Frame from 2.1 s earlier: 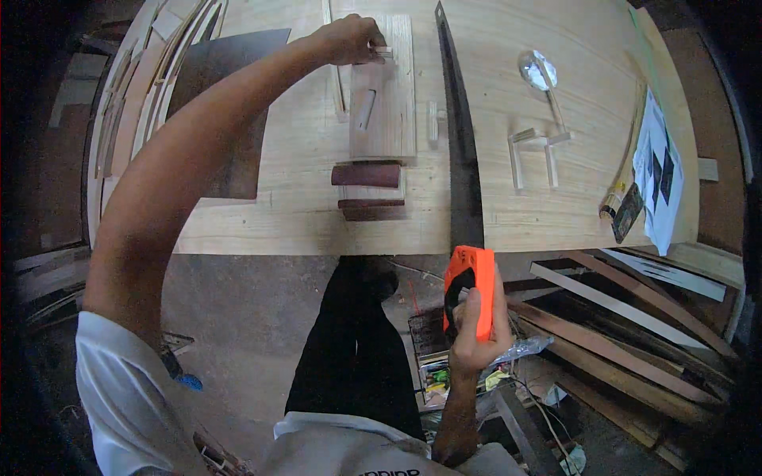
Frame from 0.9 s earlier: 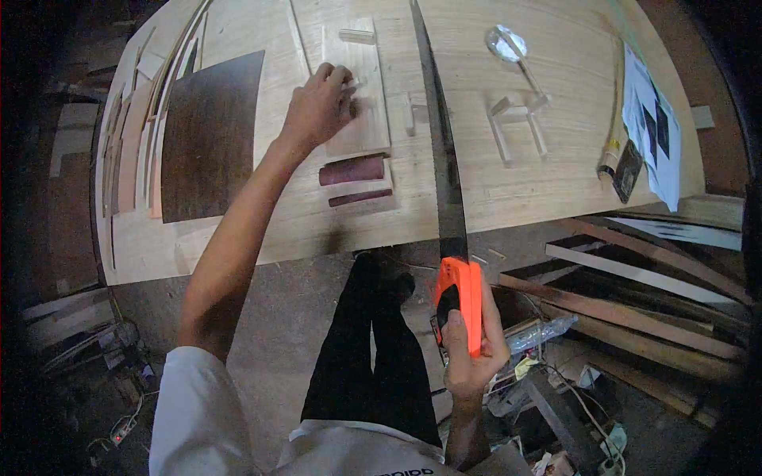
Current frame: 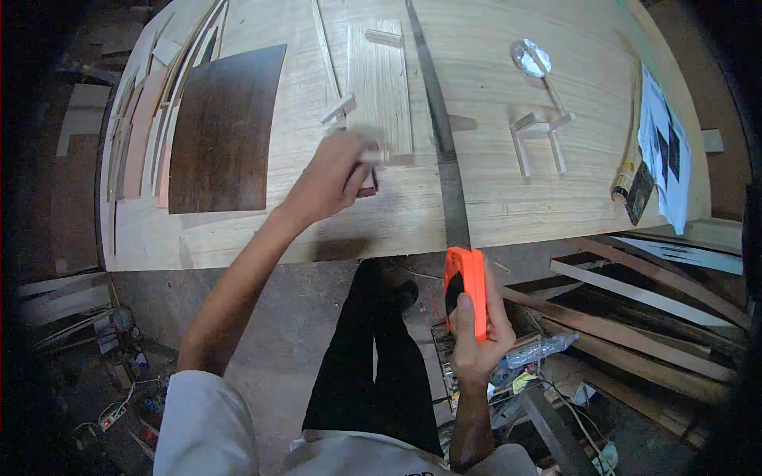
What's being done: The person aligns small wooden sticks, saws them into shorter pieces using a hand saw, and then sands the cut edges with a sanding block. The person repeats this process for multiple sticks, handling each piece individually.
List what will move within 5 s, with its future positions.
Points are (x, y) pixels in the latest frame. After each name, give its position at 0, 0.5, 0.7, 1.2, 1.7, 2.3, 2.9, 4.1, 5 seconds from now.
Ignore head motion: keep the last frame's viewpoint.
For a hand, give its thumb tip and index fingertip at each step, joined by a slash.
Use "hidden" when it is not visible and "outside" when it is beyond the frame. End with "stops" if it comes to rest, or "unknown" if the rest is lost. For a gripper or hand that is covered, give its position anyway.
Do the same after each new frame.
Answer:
hand saw with orange handle: (452, 196) (417, 189) (418, 189) (419, 193) (422, 201) (440, 236) (575, 307) (495, 276) (419, 305)
bundle of small wooden sticks: (370, 156) (386, 122) (387, 120) (391, 119) (385, 118) (390, 117) (507, 227) hidden (514, 224)
sanding block wrapped in maroon sandpaper: (368, 184) (340, 183) stops
left hand: (371, 169)/(374, 145) (381, 138)/(383, 120) (378, 136)/(381, 119) (377, 143)/(384, 112) (378, 134)/(385, 110) (381, 135)/(386, 108) (498, 230)/(509, 228) (504, 227)/(509, 225) (514, 224)/(522, 218)
right hand: (462, 297)/(481, 263) (433, 281)/(450, 245) (431, 281)/(447, 245) (437, 286)/(451, 253) (445, 298)/(457, 264) (466, 360)/(478, 332) (483, 406)/(522, 388) (451, 295)/(477, 294) (354, 330)/(381, 332)

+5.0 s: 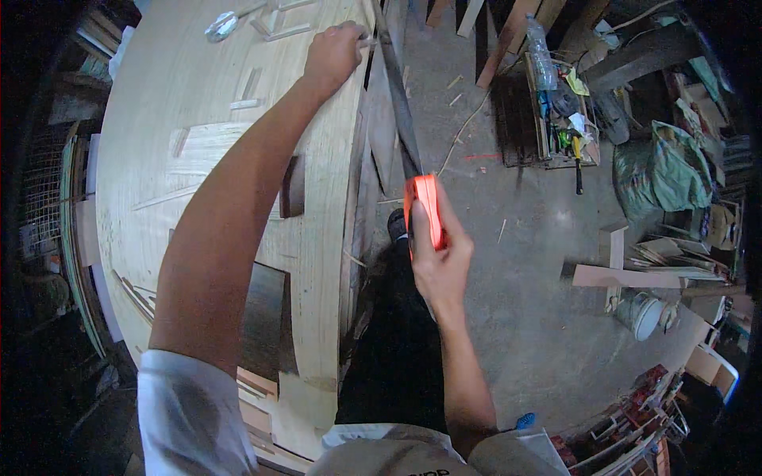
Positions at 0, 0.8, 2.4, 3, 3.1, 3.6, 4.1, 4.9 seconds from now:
hand saw with orange handle: (405, 131) (426, 101) (394, 85) (405, 125) (412, 138) (423, 123) (388, 71) (406, 134)
bundle of small wooden sticks: (363, 43) (359, 53) stops
left hand: (362, 42)/(359, 35) (368, 56)/(360, 45) (352, 61)/(355, 52) (358, 59)/(361, 50) (360, 59)/(362, 49) (363, 61)/(365, 51) (358, 62)/(360, 53) (363, 58)/(364, 50)
right hand: (419, 211)/(436, 184) (434, 184)/(449, 161) (400, 165)/(422, 127) (428, 220)/(443, 179) (431, 236)/(448, 195) (441, 225)/(462, 184) (400, 142)/(418, 109) (435, 233)/(450, 200)

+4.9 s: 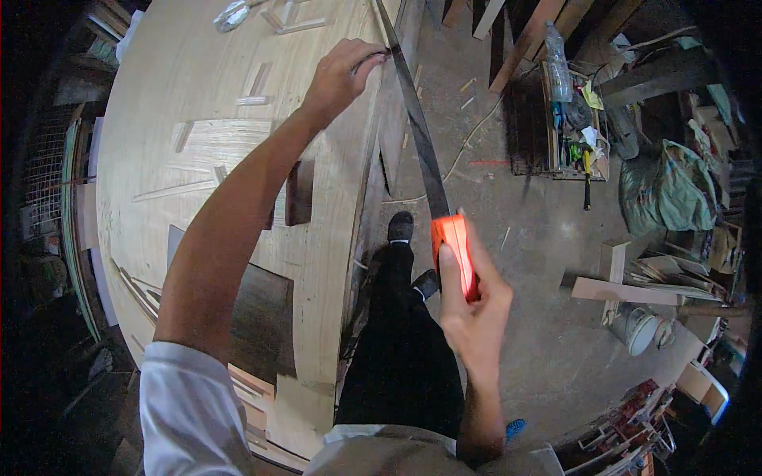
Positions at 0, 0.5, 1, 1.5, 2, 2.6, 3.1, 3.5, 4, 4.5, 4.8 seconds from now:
hand saw with orange handle: (424, 149) (419, 102) (400, 69) (413, 120) (433, 144) (400, 61) (405, 86) (413, 129) (438, 211) (404, 62) (400, 54)
right hand: (446, 255)/(465, 221) (438, 190)/(458, 157) (418, 139)/(434, 114) (427, 208)/(447, 176) (449, 250)/(473, 211) (416, 122)/(431, 99) (417, 157)/(435, 132) (426, 228)/(447, 194) (446, 318)/(469, 284) (420, 129)/(438, 103) (417, 116)/(431, 90)

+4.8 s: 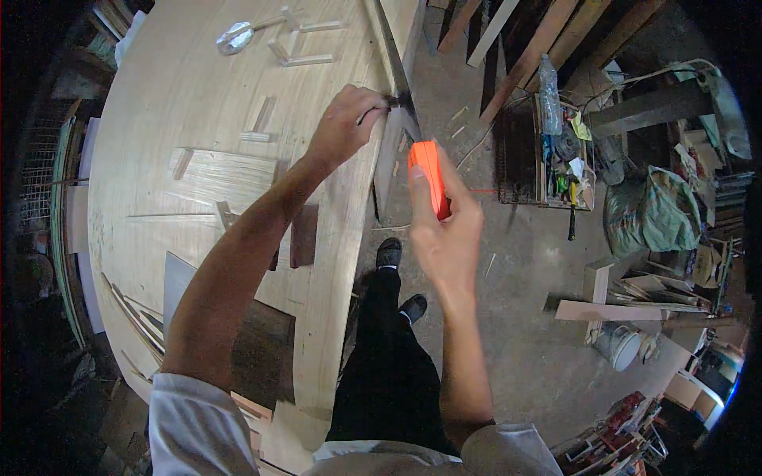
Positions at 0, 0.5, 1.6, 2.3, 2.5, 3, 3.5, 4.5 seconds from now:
hand saw with orange handle: (407, 109) (411, 161) (413, 112) (409, 128) (417, 176) (460, 201) (245, 122) (202, 270)
bundle of small wooden sticks: (375, 108) (374, 107) (380, 106) (377, 103) (374, 101) (375, 101) (297, 225) (236, 342)
left hand: (380, 112)/(382, 105) (377, 108)/(380, 102) (384, 109)/(386, 102) (381, 106)/(383, 99) (381, 103)/(383, 95) (379, 106)/(384, 90) (295, 225)/(312, 215) (233, 351)/(238, 330)
right hand: (421, 175)/(434, 147) (423, 248)/(442, 215) (426, 185)/(444, 156) (416, 202)/(433, 175) (425, 267)/(444, 240) (460, 316)/(486, 285) (341, 226)/(314, 173) (274, 318)/(226, 310)

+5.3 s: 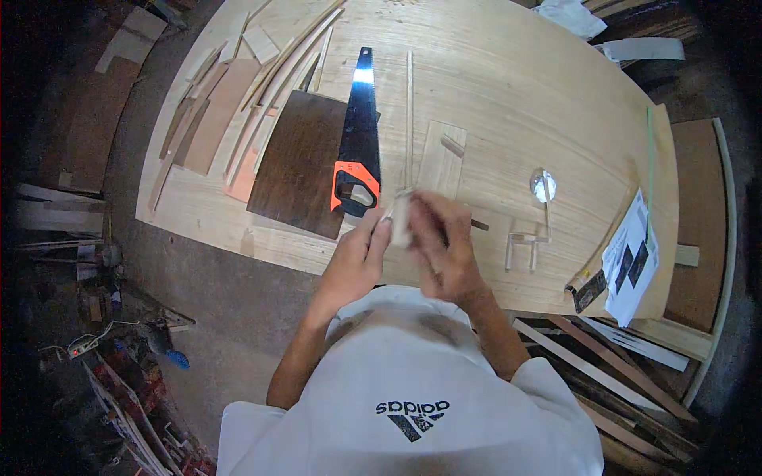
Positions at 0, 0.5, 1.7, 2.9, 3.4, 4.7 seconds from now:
bundle of small wooden sticks: (383, 221) (395, 238) (422, 265) (406, 254) (417, 243) (418, 243)
sanding block wrapped in maroon sandpaper: (402, 219) (426, 231) (467, 265) (454, 246) (454, 232) (448, 207)
left hand: (384, 226)/(388, 215) (393, 248)/(400, 240) (427, 277)/(433, 258) (420, 258)/(420, 245) (422, 249)/(417, 232) (426, 258)/(421, 228)
right hand: (418, 233)/(417, 195) (438, 241)/(433, 200) (466, 275)/(470, 220) (454, 270)/(461, 202) (460, 261)/(450, 208) (450, 230)/(451, 180)

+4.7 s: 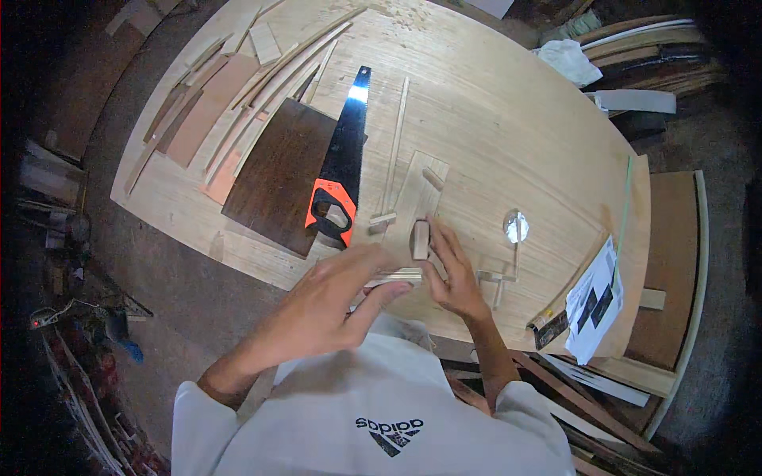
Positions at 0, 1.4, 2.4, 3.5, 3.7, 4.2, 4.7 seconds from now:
bundle of small wooden sticks: (393, 277) (381, 295) (384, 305) (395, 282) (393, 282) (388, 286) (405, 285)
sanding block wrapped in maroon sandpaper: (421, 240) (421, 248) (426, 300) (430, 265) (431, 260) (421, 291) (463, 237)
left hand: (399, 293)/(396, 263) (388, 306)/(391, 291) (400, 298)/(402, 283) (396, 291)/(406, 265) (397, 291)/(408, 266) (397, 293)/(406, 269) (396, 296)/(417, 286)
right hand: (421, 264)/(428, 215) (426, 292)/(430, 236) (438, 286)/(446, 252) (425, 306)/(415, 277) (430, 290)/(425, 254) (424, 307)/(418, 278) (462, 260)/(471, 217)

